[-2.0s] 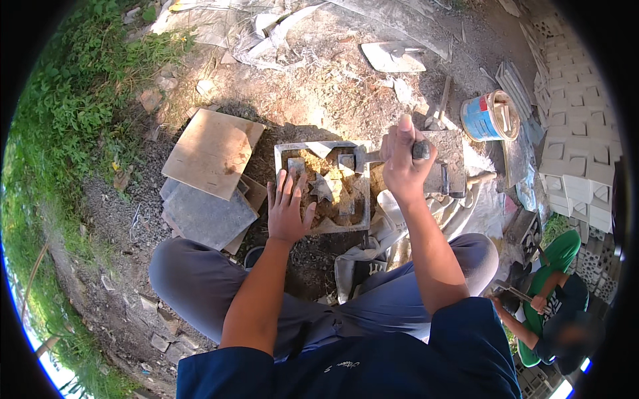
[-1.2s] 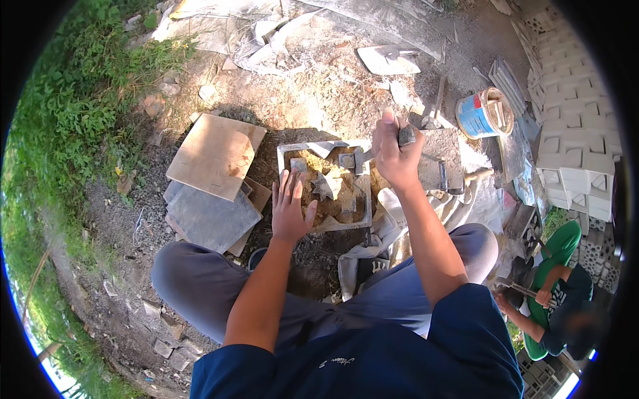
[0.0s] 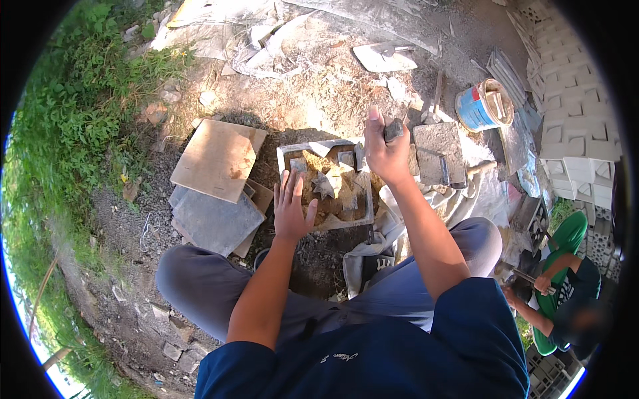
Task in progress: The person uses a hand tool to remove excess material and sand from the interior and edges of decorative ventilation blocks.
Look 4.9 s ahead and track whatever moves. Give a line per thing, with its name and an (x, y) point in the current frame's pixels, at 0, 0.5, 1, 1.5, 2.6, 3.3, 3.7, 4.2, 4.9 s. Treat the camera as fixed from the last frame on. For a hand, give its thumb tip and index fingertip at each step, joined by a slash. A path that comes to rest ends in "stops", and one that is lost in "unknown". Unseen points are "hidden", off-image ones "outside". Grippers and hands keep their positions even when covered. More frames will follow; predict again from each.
long metal chisel with flat blade: (383, 140) (415, 133) (388, 145) (365, 143) (393, 141) (362, 130) (354, 132) stops
right hand: (368, 113)/(371, 141) (489, 103)/(441, 117) (448, 127)/(409, 131) (361, 142)/(366, 135) (446, 107)/(416, 109) (411, 100)/(385, 115) (391, 101)/(378, 121) (395, 97)/(382, 121) (371, 95)/(379, 125)

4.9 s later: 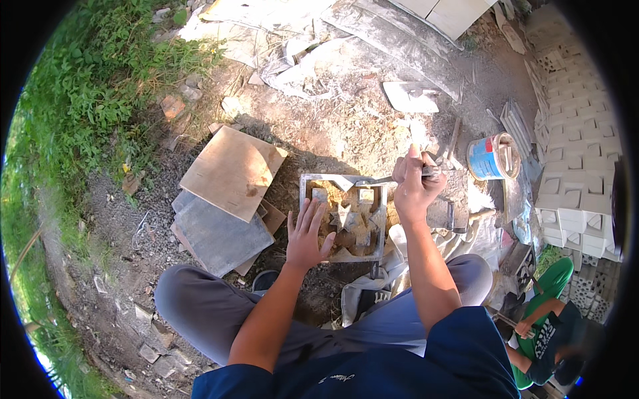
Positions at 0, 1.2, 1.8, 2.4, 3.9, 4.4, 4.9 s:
long metal chisel with flat blade: (393, 179) (389, 186) (411, 191) (401, 191) (391, 188) (397, 211) (380, 208)
right hand: (415, 150)/(416, 179) (403, 146)/(400, 176) (439, 157)/(430, 189) (422, 159)/(414, 192) (408, 140)/(399, 166) (443, 176)/(413, 191) (415, 166)/(394, 186)

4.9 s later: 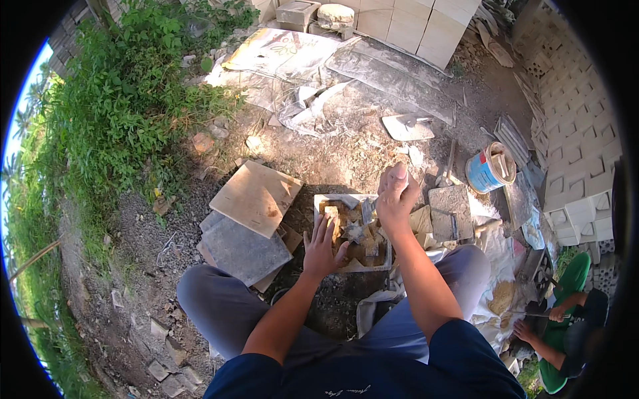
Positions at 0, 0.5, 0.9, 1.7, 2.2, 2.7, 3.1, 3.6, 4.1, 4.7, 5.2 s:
long metal chisel with flat blade: (376, 203) (378, 194) (380, 205) (400, 196) (405, 213) (394, 211) (394, 214) (389, 213) (386, 206) (391, 200) (407, 200)
right hand: (398, 163)/(387, 185) (386, 166)/(384, 184) (385, 166)/(384, 186) (460, 165)/(428, 183) (447, 184)/(427, 217) (412, 182)/(412, 219) (413, 198)/(416, 231) (414, 211)/(414, 240) (415, 208)/(414, 241) (418, 184)/(418, 216) (446, 167)/(445, 195)

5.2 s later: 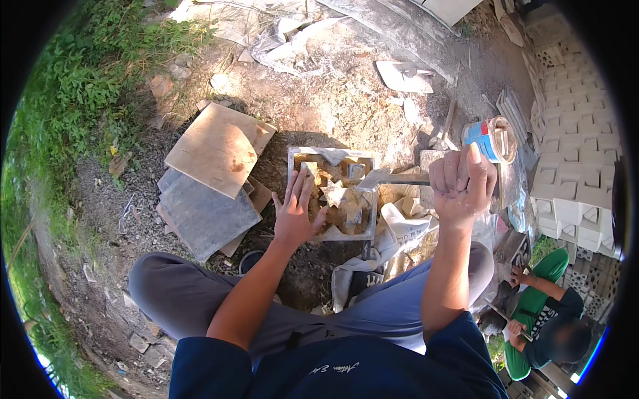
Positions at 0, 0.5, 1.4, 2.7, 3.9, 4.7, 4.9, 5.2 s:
long metal chisel with flat blade: (414, 180) (407, 192) (409, 192) (400, 188) (387, 183) (389, 190) (391, 196) (383, 185)
right hand: (473, 151)/(464, 184) (454, 156)/(445, 197) (459, 152)/(446, 191) (437, 162)/(418, 197) (419, 154)/(404, 185) (411, 154)/(402, 188) (411, 160)/(401, 194) (397, 153)/(392, 183)

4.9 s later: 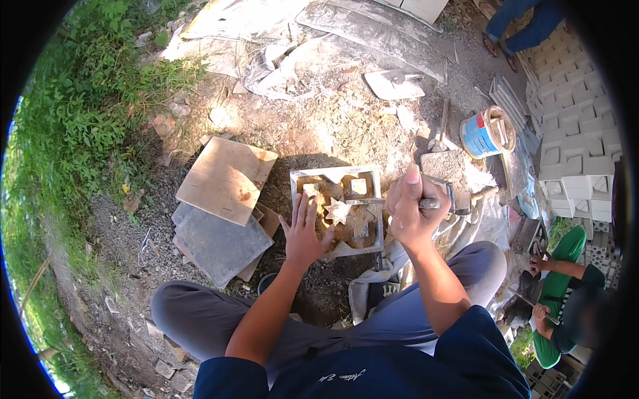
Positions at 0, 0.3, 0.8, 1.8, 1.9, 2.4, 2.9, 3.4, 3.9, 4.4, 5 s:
long metal chisel with flat blade: (386, 201) (379, 191) (394, 165) (371, 173) (370, 173) (355, 166) (355, 166) (359, 172) (363, 169) (367, 171) (356, 169)
right hand: (401, 163)/(397, 198) (388, 158)/(388, 188) (457, 124)/(425, 149) (430, 118)/(412, 147) (425, 116)/(409, 147) (402, 121)/(390, 143) (383, 117)/(378, 143) (381, 125)/(374, 150) (385, 113)/(378, 141) (394, 121)/(384, 145) (367, 121)/(366, 151)

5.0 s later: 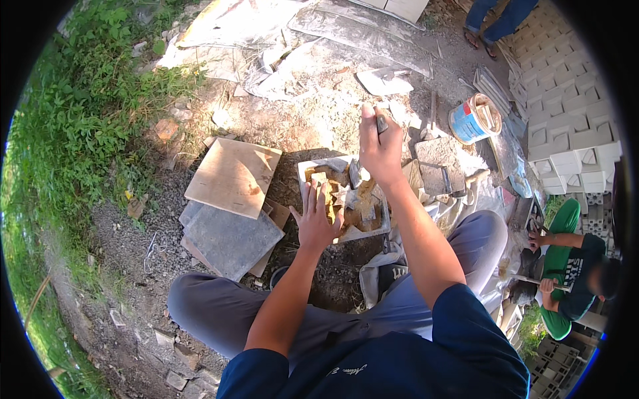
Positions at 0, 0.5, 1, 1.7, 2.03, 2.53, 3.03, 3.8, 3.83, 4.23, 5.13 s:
long metal chisel with flat blade: (366, 153) (400, 172) (396, 175) (397, 176) (403, 174) (400, 173) (404, 175) (400, 177) (403, 176) (408, 175) (399, 178)
right hand: (373, 110)/(373, 136) (454, 128)/(433, 164) (440, 138)/(426, 175) (418, 138)/(423, 173) (433, 133)/(431, 168) (425, 127)/(421, 165) (433, 134)/(426, 168) (421, 138)/(419, 171) (424, 139)/(422, 174) (434, 133)/(426, 165) (424, 145)/(416, 176)

